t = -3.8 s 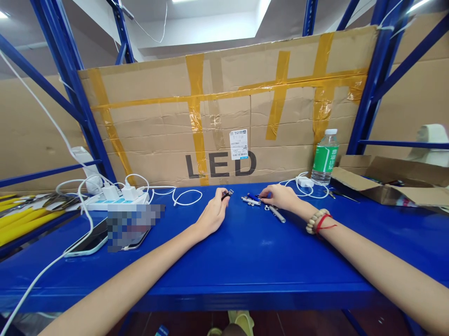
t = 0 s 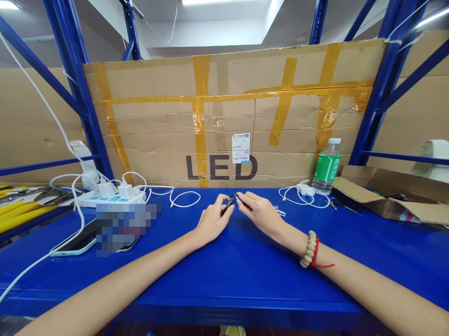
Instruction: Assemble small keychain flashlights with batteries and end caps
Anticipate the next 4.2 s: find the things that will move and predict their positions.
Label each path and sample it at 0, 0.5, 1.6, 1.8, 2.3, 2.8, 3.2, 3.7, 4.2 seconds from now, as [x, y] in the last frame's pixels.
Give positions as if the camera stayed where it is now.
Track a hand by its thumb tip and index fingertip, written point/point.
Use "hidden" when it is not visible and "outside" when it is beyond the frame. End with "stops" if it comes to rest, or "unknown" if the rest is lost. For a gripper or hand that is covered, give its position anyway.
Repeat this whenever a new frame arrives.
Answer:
black keychain flashlight: [227, 205] [225, 207] [209, 205] [205, 206] [195, 209] stops
silver keychain flashlight: [250, 207] [250, 207] [250, 207] [250, 206] [238, 208] [239, 206] [238, 208] [230, 211] [220, 206]
end cap with keychain clasp: [235, 196] [232, 206] hidden hidden hidden hidden hidden hidden hidden
left hand: [234, 206]/[233, 203] [229, 209]/[230, 208] [208, 202]/[211, 194] [219, 207]/[223, 202] [230, 213]/[232, 203] [227, 215]/[231, 211] [229, 214]/[231, 208] [230, 210]/[228, 211] [223, 205]/[224, 204]
right hand: [238, 201]/[234, 200] [235, 210]/[233, 205] [247, 211]/[253, 202] [252, 209]/[253, 207] [241, 210]/[240, 201] [249, 209]/[245, 207] [246, 211]/[246, 211] [237, 212]/[235, 212] [239, 213]/[246, 207]

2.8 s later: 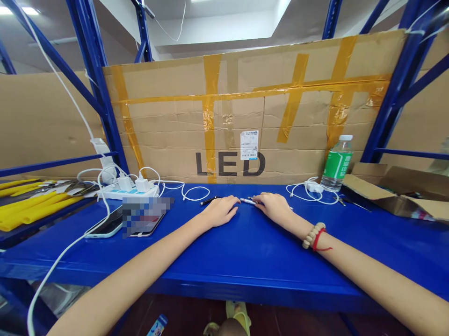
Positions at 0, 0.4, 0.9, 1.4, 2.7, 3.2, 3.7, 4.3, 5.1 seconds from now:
silver keychain flashlight: [248, 201] [248, 202] [241, 204] [232, 199] [233, 207] [235, 207] [236, 205] [236, 205] [233, 206]
left hand: [237, 207]/[241, 204] [239, 207]/[240, 202] [240, 203]/[237, 204] [233, 199]/[234, 198] [234, 204]/[235, 206] [239, 209]/[238, 207] [239, 207]/[239, 207] [239, 206]/[241, 206] [237, 207]/[234, 208]
right hand: [258, 203]/[253, 201] [254, 205]/[255, 205] [246, 206]/[244, 205] [248, 207]/[254, 201] [252, 205]/[248, 203] [245, 203]/[243, 204] [241, 204]/[239, 204] [242, 207]/[239, 208] [251, 205]/[250, 204]

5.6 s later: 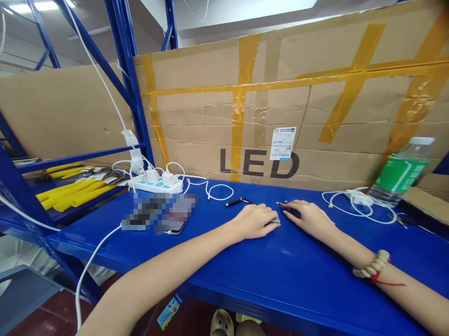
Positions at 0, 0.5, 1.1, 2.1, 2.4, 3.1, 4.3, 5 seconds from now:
silver keychain flashlight: [274, 221] [273, 219] [268, 208] [260, 199] [261, 199] [261, 199] [258, 204] [259, 203]
left hand: [280, 225]/[274, 223] [278, 221]/[275, 220] [270, 209]/[268, 211] [260, 202]/[261, 204] [262, 201]/[262, 203] [262, 202]/[262, 202] [266, 205]/[265, 207] [268, 208]/[266, 201]
right hand: [286, 210]/[280, 207] [285, 210]/[285, 211] [280, 201]/[283, 208] [261, 197]/[262, 199] [263, 198]/[264, 200] [259, 200]/[264, 203] [278, 202]/[277, 203] [271, 205]/[271, 207]

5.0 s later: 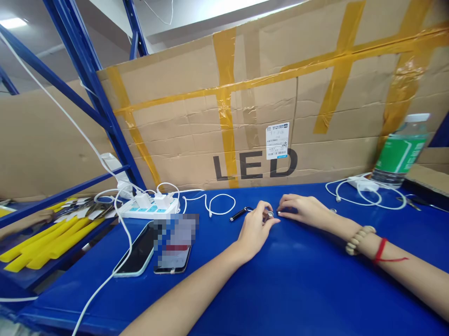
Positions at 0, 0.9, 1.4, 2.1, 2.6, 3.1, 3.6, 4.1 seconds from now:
small silver end cap: hidden hidden hidden hidden [288, 200] [276, 202] [276, 209] [273, 211]
left hand: [279, 219]/[275, 212] [276, 214]/[280, 215] [271, 208]/[274, 211] [270, 208]/[273, 212] [276, 212]/[279, 213] [270, 208]/[274, 207] [273, 212]/[280, 214] [276, 215]/[280, 220]
right hand: [280, 212]/[280, 213] [273, 212]/[271, 214] [315, 197]/[321, 198] [320, 210]/[316, 209] [290, 200]/[287, 195] [278, 203]/[272, 200] [275, 208]/[276, 211] [274, 211]/[273, 212]

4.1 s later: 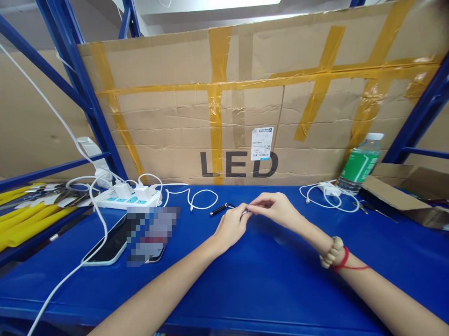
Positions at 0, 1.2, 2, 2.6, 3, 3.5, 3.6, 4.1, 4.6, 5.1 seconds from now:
left hand: [251, 211]/[254, 216] [250, 214]/[251, 218] [248, 210]/[256, 209] [248, 209]/[253, 209] [249, 214]/[248, 216] [247, 214]/[247, 218] [247, 214]/[248, 217] [248, 213]/[254, 206] [249, 211]/[255, 207] [251, 217]/[258, 212]
right hand: [249, 207]/[249, 208] [254, 213]/[256, 216] [250, 211]/[255, 214] [251, 208]/[251, 207] [251, 211]/[251, 213] [249, 211]/[251, 215] [249, 211]/[251, 216] [250, 211]/[254, 215] [252, 206]/[257, 214] [250, 216]/[262, 221]

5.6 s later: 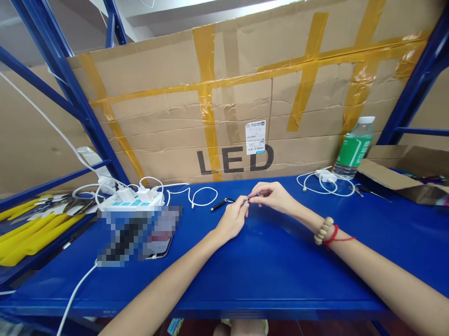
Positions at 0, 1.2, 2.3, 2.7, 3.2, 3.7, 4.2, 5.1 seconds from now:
right hand: [249, 200]/[248, 199] [248, 203]/[252, 209] [249, 199]/[247, 198] [247, 199]/[247, 198] [247, 198]/[246, 196] [246, 200]/[247, 199] [249, 200]/[249, 203] [245, 200]/[253, 208]

